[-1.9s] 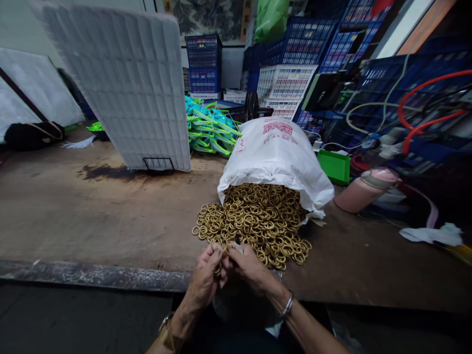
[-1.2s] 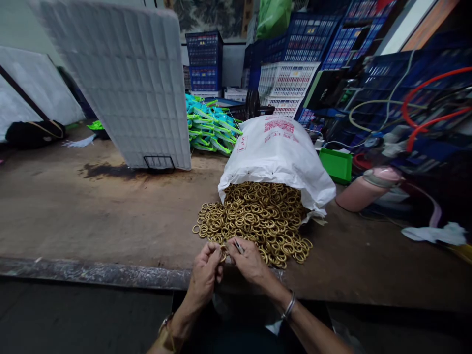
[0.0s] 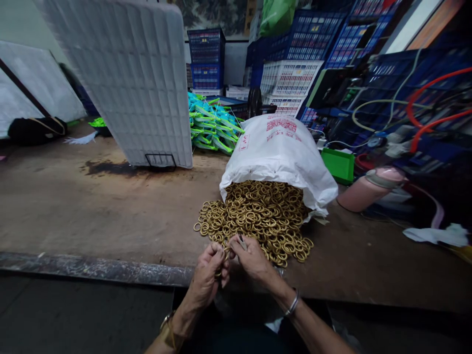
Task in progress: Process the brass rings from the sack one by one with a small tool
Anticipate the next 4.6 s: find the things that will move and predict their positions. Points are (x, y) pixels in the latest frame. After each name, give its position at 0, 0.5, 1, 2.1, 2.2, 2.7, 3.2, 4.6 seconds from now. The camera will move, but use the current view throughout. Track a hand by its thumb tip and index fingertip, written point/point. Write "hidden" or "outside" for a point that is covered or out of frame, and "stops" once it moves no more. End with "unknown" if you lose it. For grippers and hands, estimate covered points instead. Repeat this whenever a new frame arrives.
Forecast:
small white-handled snips: (242, 242) (232, 253) (231, 252) (221, 230) (221, 230) (243, 236) (245, 239) (240, 253)
brass ring: hidden hidden hidden hidden hidden (226, 241) (230, 247) (235, 250)
left hand: (223, 249)/(221, 255) (224, 250)/(221, 256) (224, 250)/(220, 255) (205, 246)/(209, 248) (206, 245)/(209, 251) (226, 242)/(225, 246) (233, 251)/(238, 249) (237, 249)/(235, 255)
right hand: (230, 242)/(231, 252) (237, 259)/(229, 259) (238, 257)/(229, 255) (230, 232)/(226, 228) (231, 232)/(227, 228) (228, 238)/(231, 242) (233, 238)/(236, 246) (247, 258)/(237, 256)

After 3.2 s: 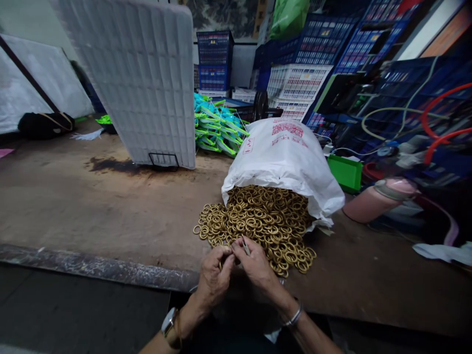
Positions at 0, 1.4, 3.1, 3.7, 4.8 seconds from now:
small white-handled snips: (246, 246) (240, 259) (268, 244) (266, 262) (249, 275)
brass ring: hidden hidden (256, 248) (248, 266) (247, 274)
left hand: (233, 257)/(238, 256) (237, 256)/(235, 261) (259, 323)/(258, 326) (248, 263)/(246, 265) (251, 270)/(247, 275)
right hand: (233, 244)/(236, 252) (246, 265)/(236, 262) (257, 240)/(255, 243) (253, 257)/(252, 265) (255, 279)/(248, 276)

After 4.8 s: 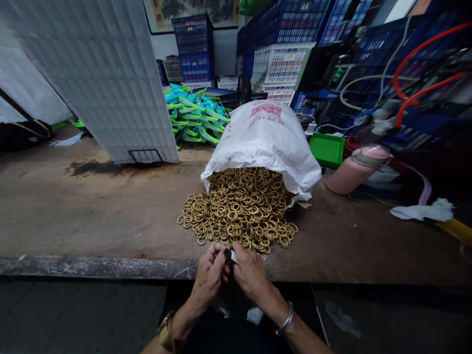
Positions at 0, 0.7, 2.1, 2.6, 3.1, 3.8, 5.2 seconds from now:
small white-handled snips: (232, 256) (228, 249) (217, 260) (222, 252) (224, 254) (224, 253) (216, 263)
left hand: (227, 249)/(226, 255) (222, 257)/(221, 267) (210, 262)/(211, 271) (202, 259)/(203, 267) (201, 255)/(205, 258) (211, 261)/(213, 267) (208, 262)/(208, 270)
right hand: (237, 259)/(230, 257) (237, 255)/(231, 250) (219, 264)/(217, 259) (211, 248)/(210, 262) (212, 252)/(212, 258) (214, 252)/(217, 262) (222, 269)/(214, 265)

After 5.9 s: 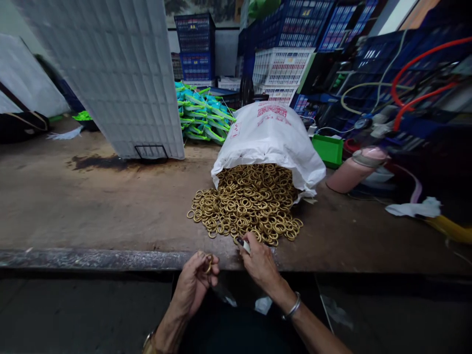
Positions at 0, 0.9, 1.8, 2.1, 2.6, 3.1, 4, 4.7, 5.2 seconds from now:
small white-handled snips: (245, 245) (247, 232) (250, 233) (253, 237) (242, 251) (238, 252) (249, 251) (244, 259) (250, 252)
handful of brass rings: (207, 266) hidden hidden hidden hidden hidden (216, 281) hidden hidden
brass ring: hidden hidden (238, 239) (240, 247) (237, 248) (232, 252) (224, 261) hidden hidden
left hand: (208, 254)/(209, 259) (226, 235)/(224, 230) (238, 236)/(235, 246) (236, 242)/(235, 251) (235, 244)/(232, 252) (237, 250)/(233, 259) (223, 257)/(224, 259) (235, 249)/(233, 257) (236, 254)/(236, 263)
right hand: (244, 248)/(241, 242) (242, 231)/(241, 237) (238, 231)/(242, 239) (241, 236)/(242, 244) (244, 253)/(236, 253) (244, 255)/(234, 251) (250, 255)/(249, 250) (242, 257)/(238, 256) (240, 247)/(242, 261)

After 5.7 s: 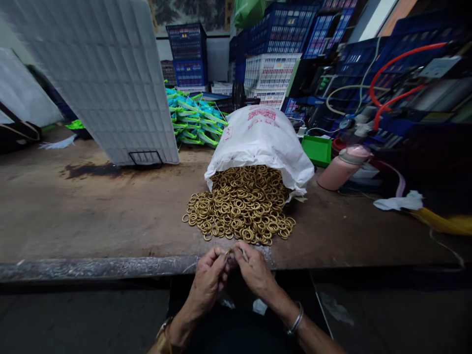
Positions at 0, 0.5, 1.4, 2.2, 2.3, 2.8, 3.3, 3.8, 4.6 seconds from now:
small white-handled snips: (243, 254) (233, 259) (242, 246) (235, 257) (233, 258) (240, 247) (240, 251) (241, 250) (231, 259)
handful of brass rings: hidden hidden (215, 280) (215, 271) (217, 270) hidden hidden hidden hidden
left hand: (226, 253)/(225, 263) (229, 256)/(227, 266) (222, 257)/(225, 265) (221, 248)/(223, 253) (222, 249)/(224, 256) (227, 250)/(224, 263) stops
right hand: (234, 251)/(232, 258) (240, 265)/(230, 261) (244, 249)/(246, 245) (235, 257)/(231, 253) (233, 257)/(230, 254) (230, 244)/(233, 256) (229, 249)/(232, 257) (234, 248)/(232, 255) (234, 264)/(227, 265)

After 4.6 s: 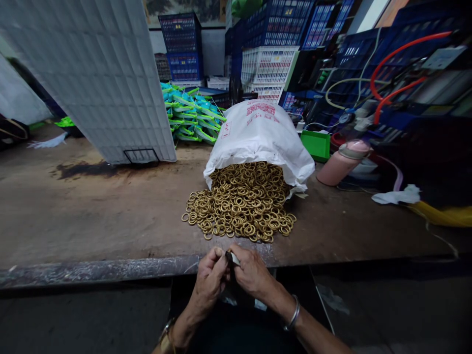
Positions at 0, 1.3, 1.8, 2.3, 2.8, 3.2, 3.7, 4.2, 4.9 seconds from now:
small white-handled snips: (233, 259) (248, 232) (248, 233) (247, 234) (245, 240) (244, 239) (237, 250) (239, 247) (278, 248)
handful of brass rings: hidden (219, 268) hidden hidden hidden hidden hidden hidden (228, 273)
brass ring: hidden hidden (242, 234) (234, 240) (231, 244) (230, 246) (229, 248) (233, 253) hidden
left hand: (228, 254)/(224, 264) (224, 248)/(224, 252) (230, 232)/(229, 237) (230, 235)/(230, 242) (230, 243)/(229, 251) (227, 244)/(226, 253) (227, 245)/(225, 253) (232, 256)/(228, 265) (230, 250)/(237, 255)
right hand: (237, 264)/(229, 264) (253, 235)/(247, 228) (248, 234)/(241, 229) (237, 232)/(238, 243) (232, 238)/(234, 246) (233, 239)/(233, 247) (239, 253)/(232, 256) (247, 255)/(239, 253) (283, 249)/(278, 245)

